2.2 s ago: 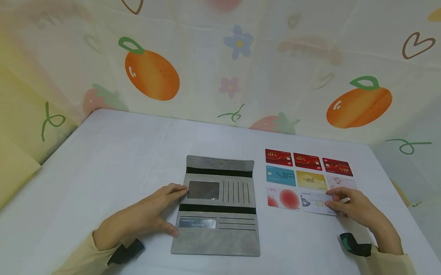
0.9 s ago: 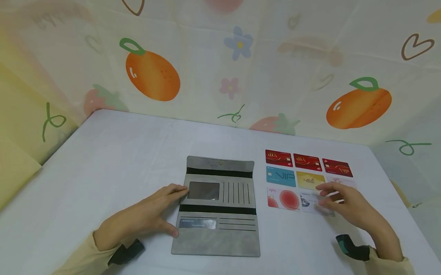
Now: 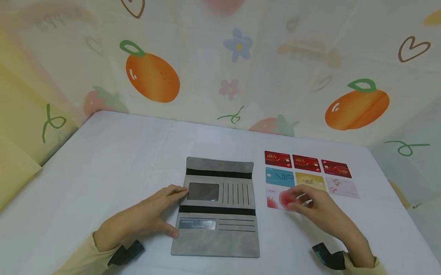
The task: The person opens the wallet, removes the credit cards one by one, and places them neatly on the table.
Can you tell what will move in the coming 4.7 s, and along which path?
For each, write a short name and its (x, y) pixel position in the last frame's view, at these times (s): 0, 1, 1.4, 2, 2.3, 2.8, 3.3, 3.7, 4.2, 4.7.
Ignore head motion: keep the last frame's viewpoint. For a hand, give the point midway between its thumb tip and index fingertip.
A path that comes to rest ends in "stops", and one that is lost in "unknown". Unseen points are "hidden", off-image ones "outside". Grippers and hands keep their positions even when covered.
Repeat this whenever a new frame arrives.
right hand: (281, 200) (243, 211) (231, 214) (212, 222) (208, 223) (206, 224) (205, 224) (205, 223) (205, 220) (205, 218)

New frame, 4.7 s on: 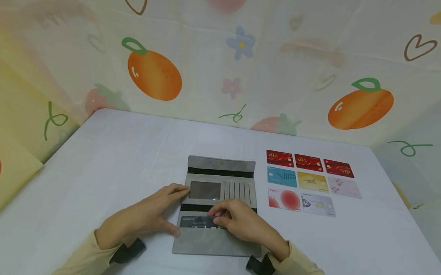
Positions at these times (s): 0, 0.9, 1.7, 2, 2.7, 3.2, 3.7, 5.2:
black VIP card: (198, 222) (199, 221) (202, 217) (203, 218) (210, 208) (218, 201) (229, 196) (283, 195)
right hand: (207, 217) (207, 216) (209, 211) (207, 216) (213, 204) (220, 196) (231, 191) (284, 190)

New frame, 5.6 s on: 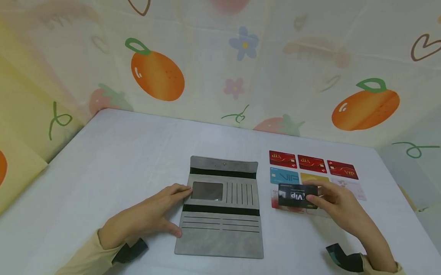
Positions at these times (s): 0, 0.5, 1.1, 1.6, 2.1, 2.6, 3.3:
black VIP card: (298, 196) (317, 197) (334, 199) (348, 204) (359, 208) (359, 212) (357, 213)
right hand: (299, 190) (319, 191) (336, 193) (350, 197) (360, 199) (364, 204) (361, 204)

